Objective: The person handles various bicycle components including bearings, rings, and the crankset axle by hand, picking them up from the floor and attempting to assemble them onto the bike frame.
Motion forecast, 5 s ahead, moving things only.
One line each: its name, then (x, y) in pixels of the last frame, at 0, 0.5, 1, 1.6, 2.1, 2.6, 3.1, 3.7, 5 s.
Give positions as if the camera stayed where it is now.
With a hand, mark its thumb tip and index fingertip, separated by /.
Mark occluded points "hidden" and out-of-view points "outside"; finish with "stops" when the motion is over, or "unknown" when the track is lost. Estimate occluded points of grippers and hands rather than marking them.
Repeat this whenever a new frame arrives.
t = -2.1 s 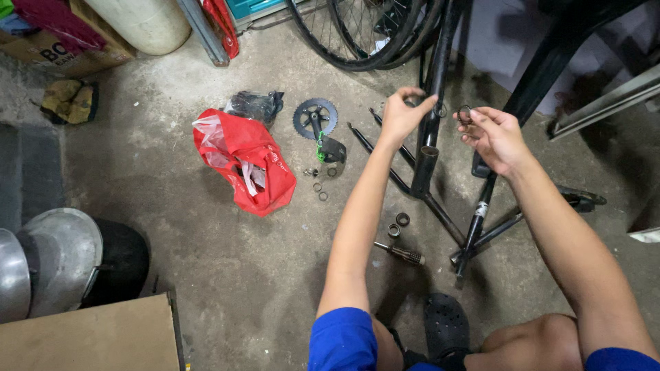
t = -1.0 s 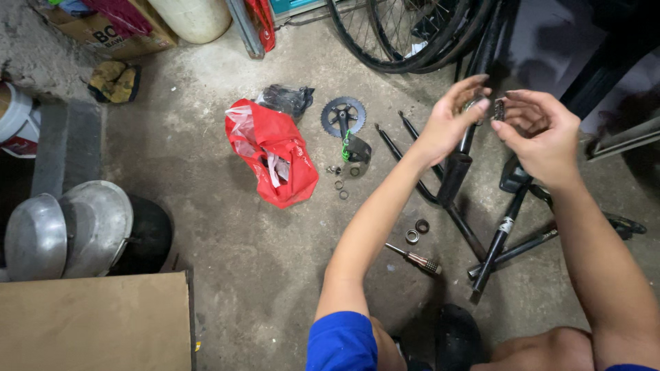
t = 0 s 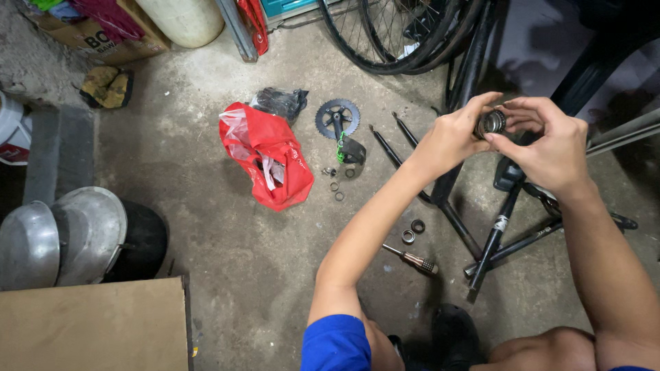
left hand: (494, 145)/(495, 91) (495, 144)/(491, 86) (499, 146)/(497, 88) (500, 148)/(502, 93) (500, 145)/(503, 92) (481, 109)/(486, 104) (486, 106)/(487, 98) (487, 105)/(487, 108) (482, 117)/(487, 110)
right hand: (489, 133)/(510, 99) (488, 139)/(504, 109) (487, 142)/(500, 117) (491, 144)/(508, 103) (513, 120)/(498, 112) (506, 118)/(493, 109) (512, 115)/(498, 106) (515, 118)/(498, 117) (507, 122)/(499, 112)

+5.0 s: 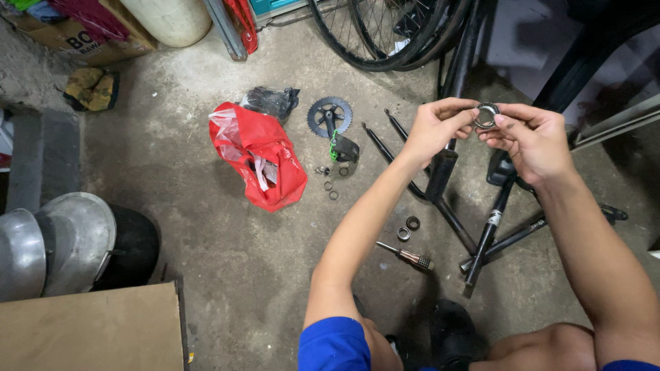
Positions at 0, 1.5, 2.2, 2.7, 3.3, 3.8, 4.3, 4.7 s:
thin ball bearing retainer ring: (485, 116) (486, 124) (499, 119) (498, 119) (494, 116) stops
left hand: (474, 112)/(479, 105) (490, 118)/(484, 114) (492, 134)/(502, 99) (491, 120)/(502, 95) (489, 110)/(499, 97) (489, 109)/(494, 88) (489, 108)/(496, 91) (486, 108)/(499, 97)
right hand: (499, 117)/(491, 107) (494, 119)/(498, 111) (502, 118)/(504, 110) (502, 122)/(506, 104) (508, 112)/(504, 108) (508, 109)/(511, 106) (507, 108)/(510, 101) (504, 110)/(510, 100)

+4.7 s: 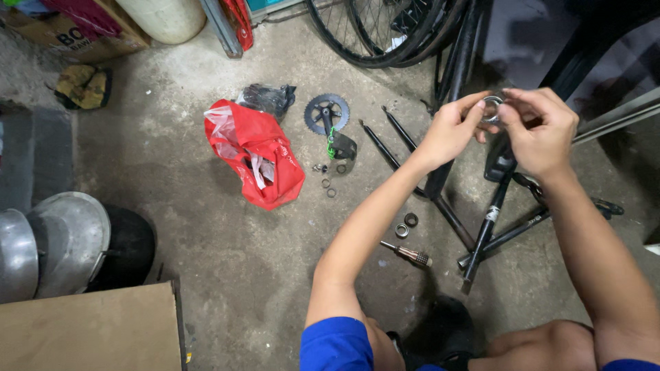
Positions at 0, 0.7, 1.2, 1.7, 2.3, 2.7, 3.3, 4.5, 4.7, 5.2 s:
silver headset bearing cup: (491, 109) (505, 115) (510, 113) (514, 111) (506, 107) (482, 108) (467, 115) (424, 115) (382, 126) (340, 155)
thin ball bearing retainer ring: (491, 109) (506, 114) (511, 113) (514, 111) (506, 107) (482, 108) (468, 114) (438, 119) (421, 138) (370, 223)
left hand: (485, 104)/(498, 92) (500, 107)/(511, 100) (507, 102)/(519, 100) (506, 102)/(520, 96) (495, 98)/(511, 90) (475, 100)/(486, 89) (459, 106)/(467, 100) (418, 99)/(434, 113) (376, 112)/(392, 115) (336, 144)/(345, 151)
right hand: (503, 106)/(509, 96) (513, 113)/(516, 103) (523, 110)/(522, 101) (530, 108)/(526, 97) (524, 105)/(521, 87) (501, 107)/(493, 99) (487, 112)/(477, 103) (447, 116)/(441, 111) (416, 135)/(418, 138) (368, 232)/(366, 217)

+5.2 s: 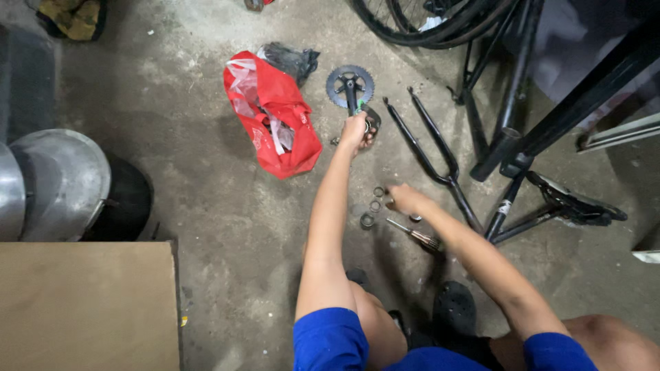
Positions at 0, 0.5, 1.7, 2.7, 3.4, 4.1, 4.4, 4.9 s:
silver headset bearing cup: (367, 126) (361, 141) (377, 120) (526, 117) (377, 96) (332, 164) (338, 166) (369, 146)
thin ball bearing retainer ring: (389, 198) (376, 205) (387, 141) (556, 123) (381, 198) (381, 159) (394, 171) (432, 188)
left hand: (365, 114)/(373, 122) (357, 122)/(367, 128) (371, 101)/(385, 103) (513, 110)/(539, 103) (367, 84)/(383, 84) (332, 142)/(338, 161) (345, 144)/(344, 164) (374, 130)/(374, 148)
right hand: (387, 206)/(385, 192) (367, 208)/(369, 202) (380, 142)/(385, 132) (552, 143)/(570, 105) (380, 205)/(373, 190) (371, 157)/(377, 143) (399, 168)/(389, 149) (425, 197)/(420, 183)

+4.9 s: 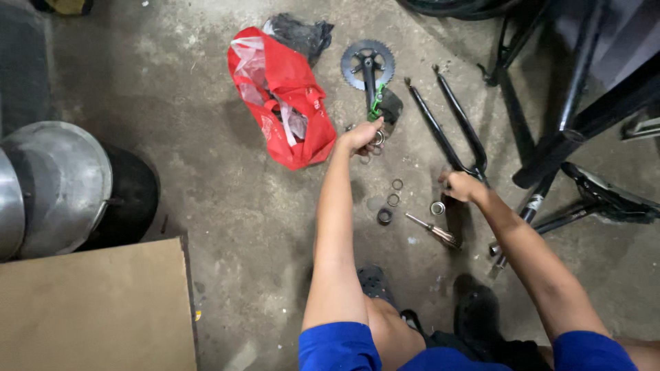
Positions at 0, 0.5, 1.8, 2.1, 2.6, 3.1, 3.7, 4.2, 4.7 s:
silver headset bearing cup: (377, 137) (390, 139) (602, 127) (597, 134) (603, 129) (604, 129) (599, 124) (585, 126) (586, 126)
thin ball bearing retainer ring: (444, 182) (404, 186) (606, 125) (600, 131) (606, 127) (605, 128) (600, 124) (585, 126) (586, 125)
left hand: (383, 120)/(383, 139) (398, 118)/(400, 141) (582, 122)/(605, 111) (579, 125)/(602, 114) (584, 125)/(603, 113) (585, 124)/(606, 112) (589, 127)/(605, 110) (576, 127)/(591, 106) (579, 130)/(594, 100)
right hand: (437, 192)/(432, 176) (397, 191)/(392, 177) (633, 117)/(639, 108) (620, 121)/(631, 111) (631, 114)/(642, 106) (626, 113)/(640, 106) (635, 118)/(638, 103) (611, 132)/(604, 107) (605, 132)/(608, 109)

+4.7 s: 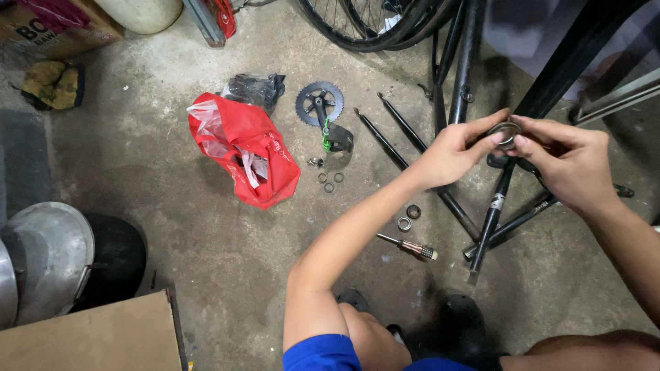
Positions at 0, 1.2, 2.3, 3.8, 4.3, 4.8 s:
left hand: (500, 140)/(510, 110) (506, 154)/(508, 108) (508, 153)/(509, 114) (506, 139)/(512, 102) (497, 132)/(505, 103) (498, 138)/(509, 103)
right hand: (518, 140)/(516, 118) (518, 136)/(516, 126) (515, 133)/(521, 128) (523, 124)/(521, 117) (514, 130)/(513, 119) (517, 132)/(516, 122)

